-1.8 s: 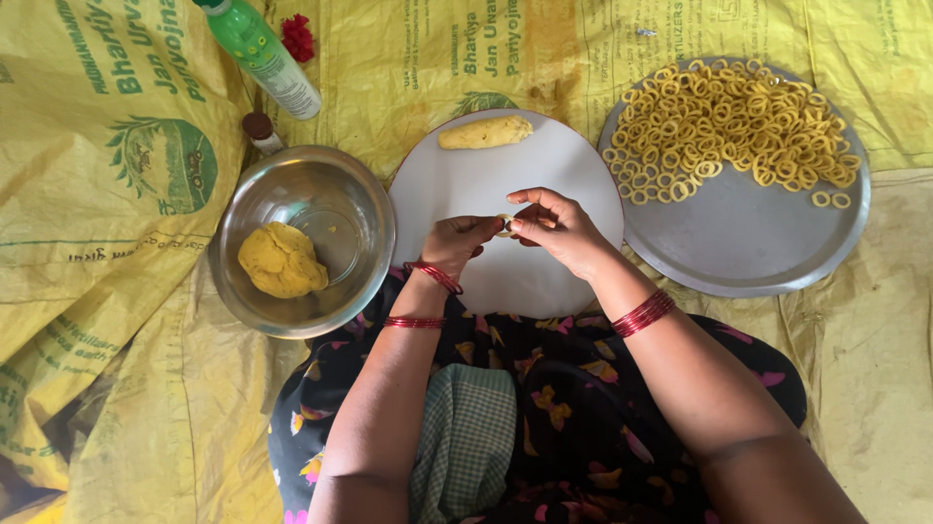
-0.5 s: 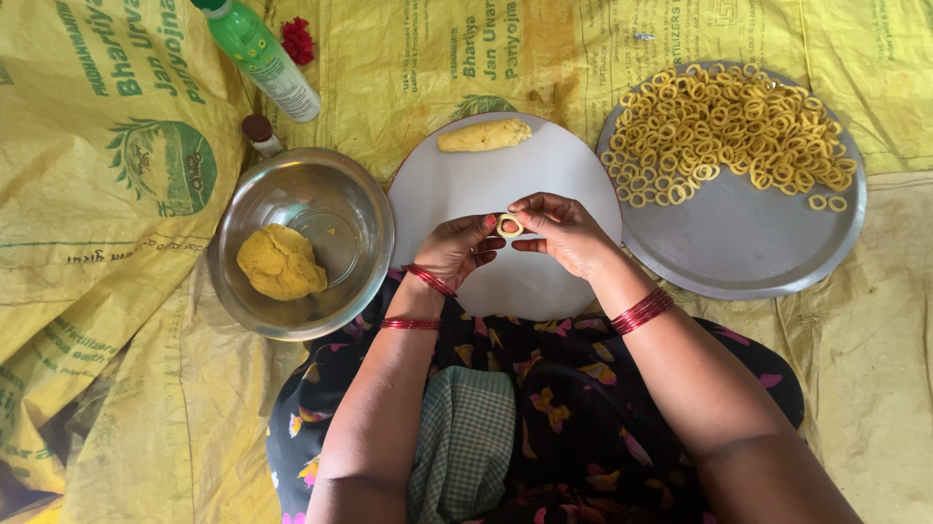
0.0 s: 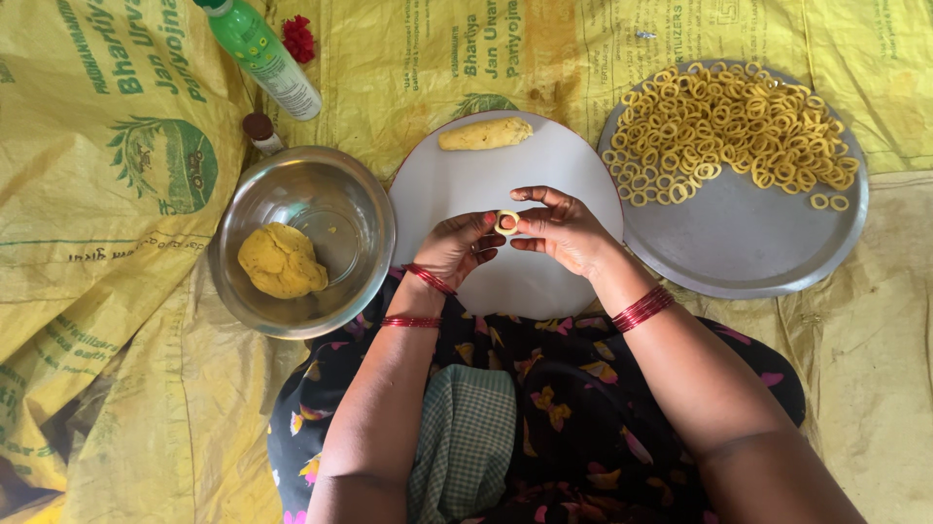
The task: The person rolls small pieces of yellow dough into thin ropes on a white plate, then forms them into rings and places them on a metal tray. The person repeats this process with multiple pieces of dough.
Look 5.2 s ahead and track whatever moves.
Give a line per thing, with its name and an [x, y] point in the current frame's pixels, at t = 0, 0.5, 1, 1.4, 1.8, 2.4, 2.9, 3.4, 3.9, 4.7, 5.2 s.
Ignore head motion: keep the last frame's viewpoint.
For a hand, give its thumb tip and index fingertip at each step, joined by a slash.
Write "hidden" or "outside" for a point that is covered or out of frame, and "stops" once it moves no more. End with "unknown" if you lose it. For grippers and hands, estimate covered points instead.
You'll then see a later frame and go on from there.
yellow dough ring: [506, 223] [507, 226] [536, 196] [729, 180] [709, 171] hidden hidden hidden hidden hidden hidden
left hand: [485, 214]/[498, 219] [484, 210]/[499, 220] [485, 216]/[496, 218] [478, 214]/[486, 215] [472, 210]/[480, 213] [450, 203]/[462, 204] stops
right hand: [523, 221]/[513, 198] [527, 216]/[513, 198] [558, 176]/[546, 172] [769, 152]/[749, 164] [770, 146]/[729, 162] [770, 150]/[743, 161] [724, 186]/[715, 171] [726, 183]/[718, 171] [758, 178]/[754, 170] [726, 182]/[711, 168] [733, 179]/[724, 173]

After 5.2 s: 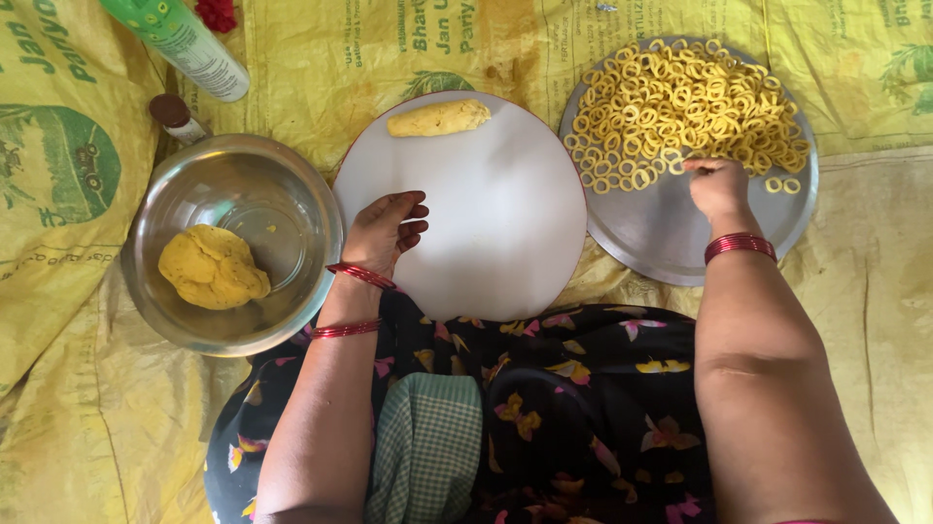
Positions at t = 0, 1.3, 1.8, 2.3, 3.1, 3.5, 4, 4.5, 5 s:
small yellow dough piece: hidden hidden [484, 264] [484, 264] [484, 264] [484, 264] [484, 264] [517, 231] [491, 230]
left hand: [409, 198]/[421, 199] [388, 248]/[389, 240] [398, 255]/[394, 248] [389, 422]/[421, 400] [480, 308]/[478, 302] [485, 338]/[484, 316] [485, 341]/[492, 333] [488, 337]/[483, 337] [458, 340]/[443, 330]
right hand: [692, 172]/[683, 166] [625, 161]/[618, 148] [558, 239]/[549, 224] [664, 292]/[616, 288] outside [589, 167]/[580, 166] [500, 288]/[476, 257] [524, 255]/[518, 212] [524, 265]/[502, 223]

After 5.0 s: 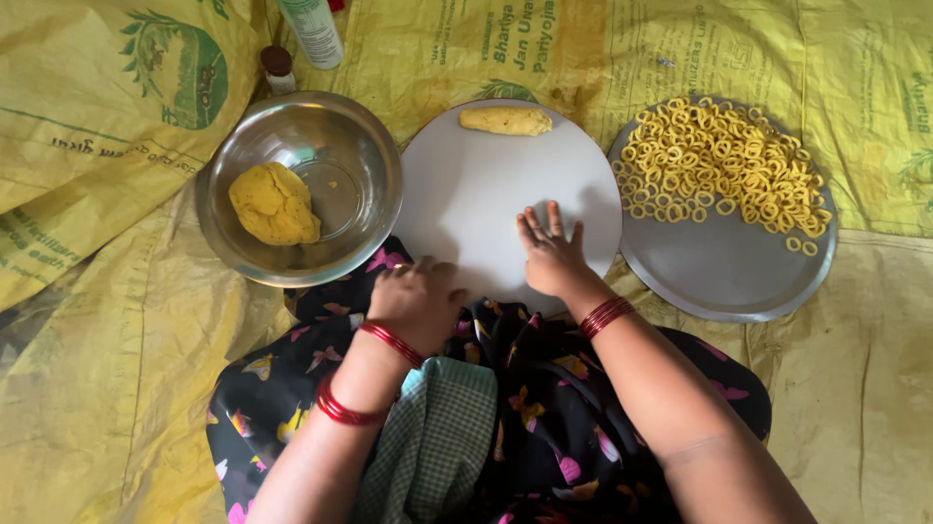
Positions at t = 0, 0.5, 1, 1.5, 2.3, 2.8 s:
small yellow dough piece: [508, 216] [486, 216] stops
left hand: [463, 294]/[449, 283] [484, 303]/[476, 276] [486, 293]/[477, 271] stops
right hand: [532, 253]/[520, 211] [542, 191]/[546, 174] [530, 133]/[548, 108] [527, 133]/[545, 113] [543, 129]/[550, 115] [550, 133]/[553, 126]

